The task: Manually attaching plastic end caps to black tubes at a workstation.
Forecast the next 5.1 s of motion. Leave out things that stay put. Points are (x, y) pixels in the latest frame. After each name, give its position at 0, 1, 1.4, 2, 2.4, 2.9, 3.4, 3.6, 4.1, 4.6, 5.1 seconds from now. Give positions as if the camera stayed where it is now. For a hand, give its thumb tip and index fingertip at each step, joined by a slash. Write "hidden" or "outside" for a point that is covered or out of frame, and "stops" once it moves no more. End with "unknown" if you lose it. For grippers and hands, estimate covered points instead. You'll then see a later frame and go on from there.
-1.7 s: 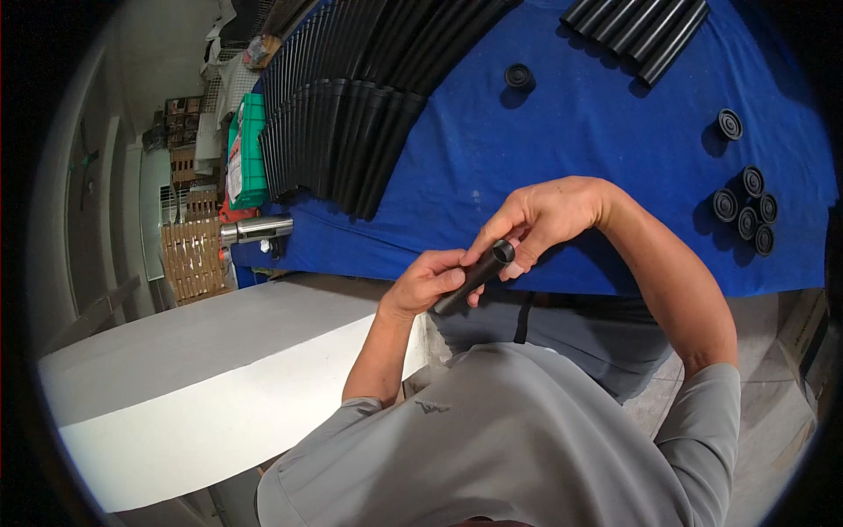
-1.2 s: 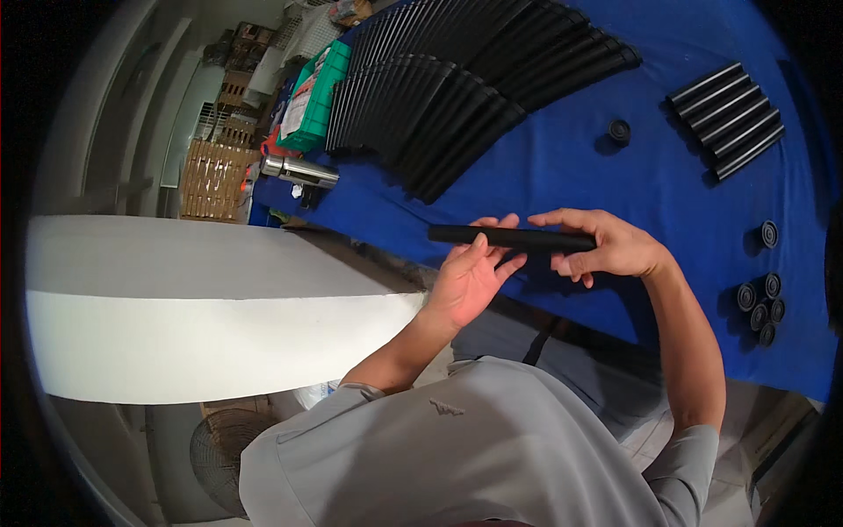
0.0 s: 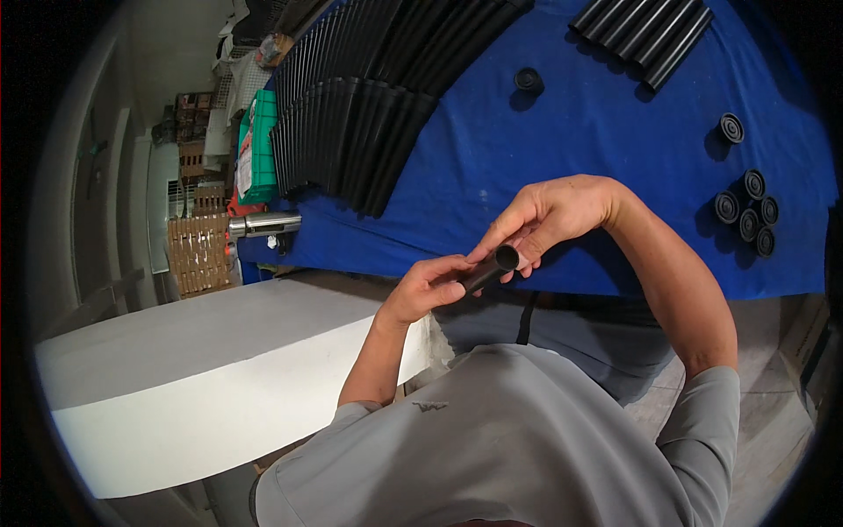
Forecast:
black tube: (482, 273) (461, 213) (437, 189) (442, 176) (445, 179) (436, 187) (439, 186) (436, 184) (447, 190) (456, 192) (457, 192)
black plastic end cap: (528, 80) (528, 80) (528, 80) (532, 116) (535, 142) (522, 156) (519, 155) (517, 154) (518, 157) (531, 163) (535, 160)
left hand: (463, 293)/(477, 268) (457, 235)/(452, 208) (479, 186)/(488, 152) (472, 167)/(478, 147) (475, 174)/(474, 155) (473, 177)/(469, 160) (473, 172)/(468, 157) (469, 169)/(471, 157) (430, 193)/(436, 169) (439, 198)/(449, 182) (447, 203)/(444, 183)
right hand: (519, 265)/(473, 258) (495, 203)/(488, 200) (507, 167)/(497, 173) (561, 84)/(523, 62) (537, 149)/(530, 124) (523, 172)/(515, 149) (519, 171)/(514, 145) (514, 169)/(510, 143) (516, 174)/(509, 151) (514, 181)/(511, 155) (515, 178)/(512, 162)

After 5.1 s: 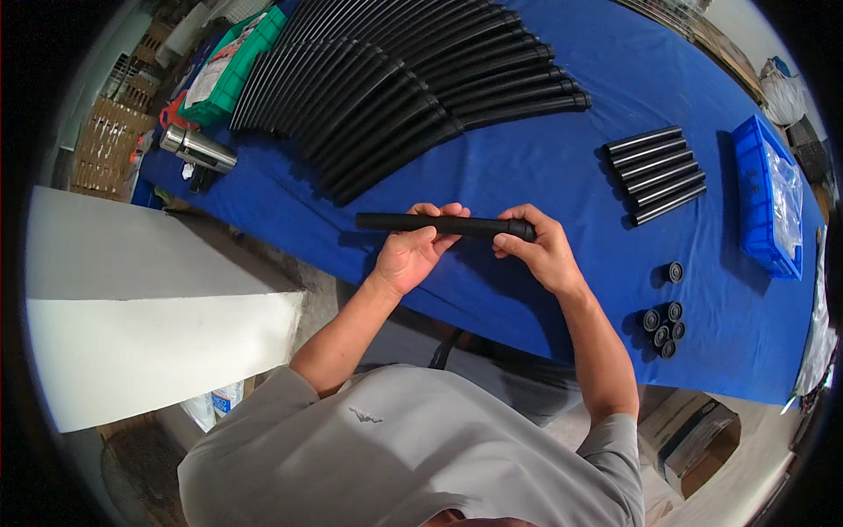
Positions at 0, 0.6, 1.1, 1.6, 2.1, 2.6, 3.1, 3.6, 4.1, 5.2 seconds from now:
left hand: (430, 231)/(434, 211) (418, 227)/(423, 206) (420, 221)/(429, 205) (428, 224)/(435, 206) (433, 217)/(442, 203) (437, 223)/(443, 207) (437, 221)/(447, 205) (433, 218)/(442, 205) (446, 218)/(456, 205) (440, 212)/(451, 201)

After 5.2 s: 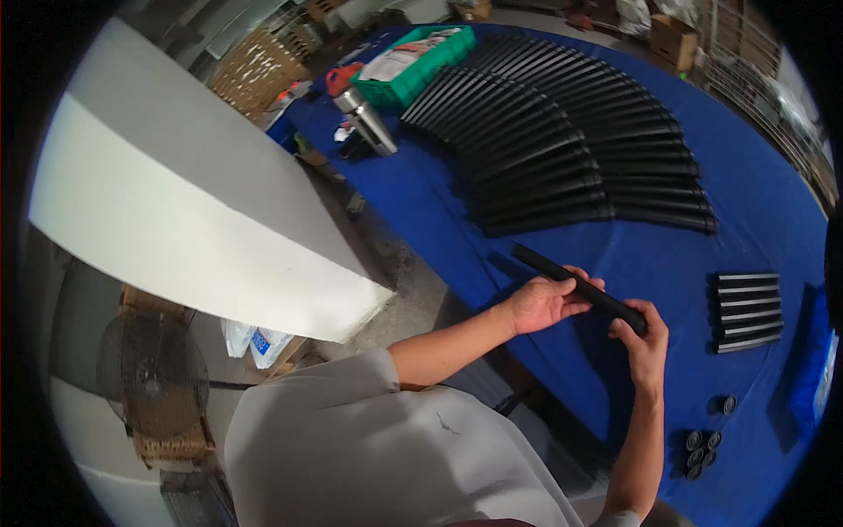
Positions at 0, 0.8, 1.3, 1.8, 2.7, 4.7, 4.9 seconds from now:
black tube: (577, 285) (578, 284) (597, 308) (613, 321) (660, 177) hidden hidden
black plastic end cap: (636, 323) (639, 322) (671, 306) (677, 305) (696, 183) hidden hidden
black tube: (748, 344) (748, 344) (748, 344) (748, 344) (748, 344) (639, 309) (597, 316)
left hand: (570, 278)/(582, 273) (575, 282)/(582, 272) (542, 333)/(576, 292) (610, 335)/(614, 320) (651, 185)/(650, 167) (584, 295)/(601, 285) (549, 317)/(567, 292)
right hand: (614, 322)/(620, 307) (625, 315)/(627, 303) (667, 298)/(668, 290) (667, 299)/(668, 291) (665, 288)/(664, 274) (651, 313)/(651, 283) (615, 332)/(615, 307)

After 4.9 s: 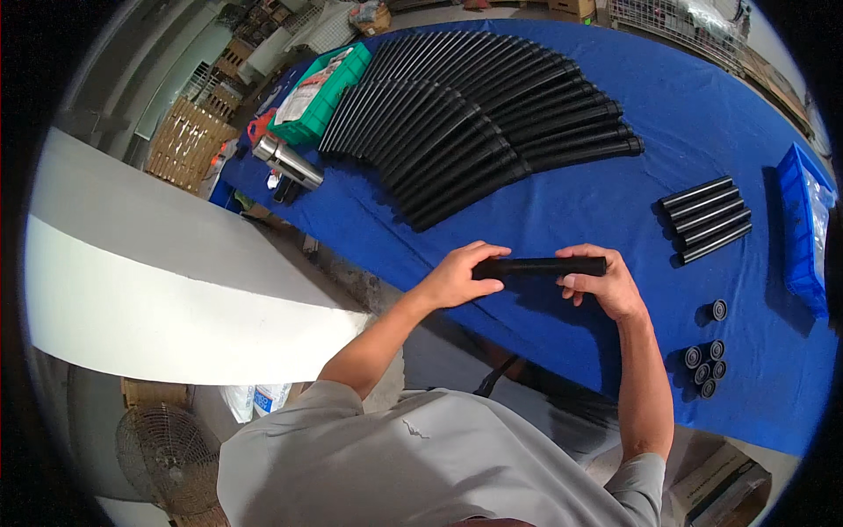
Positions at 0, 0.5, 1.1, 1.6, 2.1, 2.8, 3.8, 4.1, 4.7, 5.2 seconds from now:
black tube: (539, 267) (542, 283) (540, 287) (519, 273) (539, 283) (534, 306) (525, 277) (512, 269) (529, 283) (531, 283)
left hand: (499, 285)/(510, 256) (506, 301)/(507, 278) (501, 302)/(514, 277) (512, 291)/(509, 303) (512, 293)/(508, 262) (490, 303)/(494, 296) (492, 299)/(511, 274) (488, 262)/(495, 261) (501, 285)/(497, 259) (497, 295)/(498, 272)
right hand: (566, 277)/(559, 254) (548, 307)/(527, 276) (550, 318)/(522, 276) (556, 297)/(536, 269) (563, 304)/(542, 269) (550, 326)/(520, 291) (553, 319)/(526, 275) (552, 316)/(528, 263) (550, 308)/(524, 268) (553, 302)/(528, 262)

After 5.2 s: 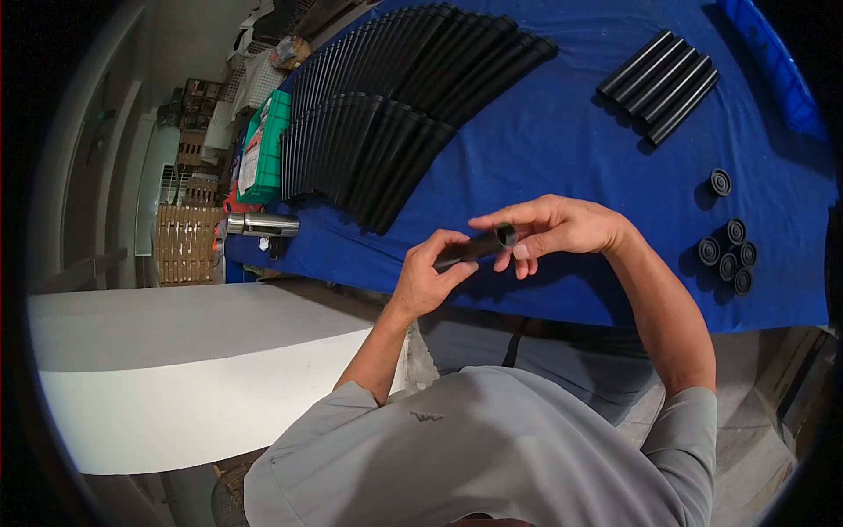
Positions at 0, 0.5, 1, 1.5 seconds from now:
black tube: (474, 248) (464, 233) (475, 243) (471, 255)
left hand: (472, 265)/(465, 243) (446, 238)/(470, 241) (475, 252)/(457, 227) (474, 273)/(466, 248)
right hand: (515, 254)/(476, 223) (505, 240)/(486, 216) (511, 251)/(479, 231) (510, 254)/(477, 229)

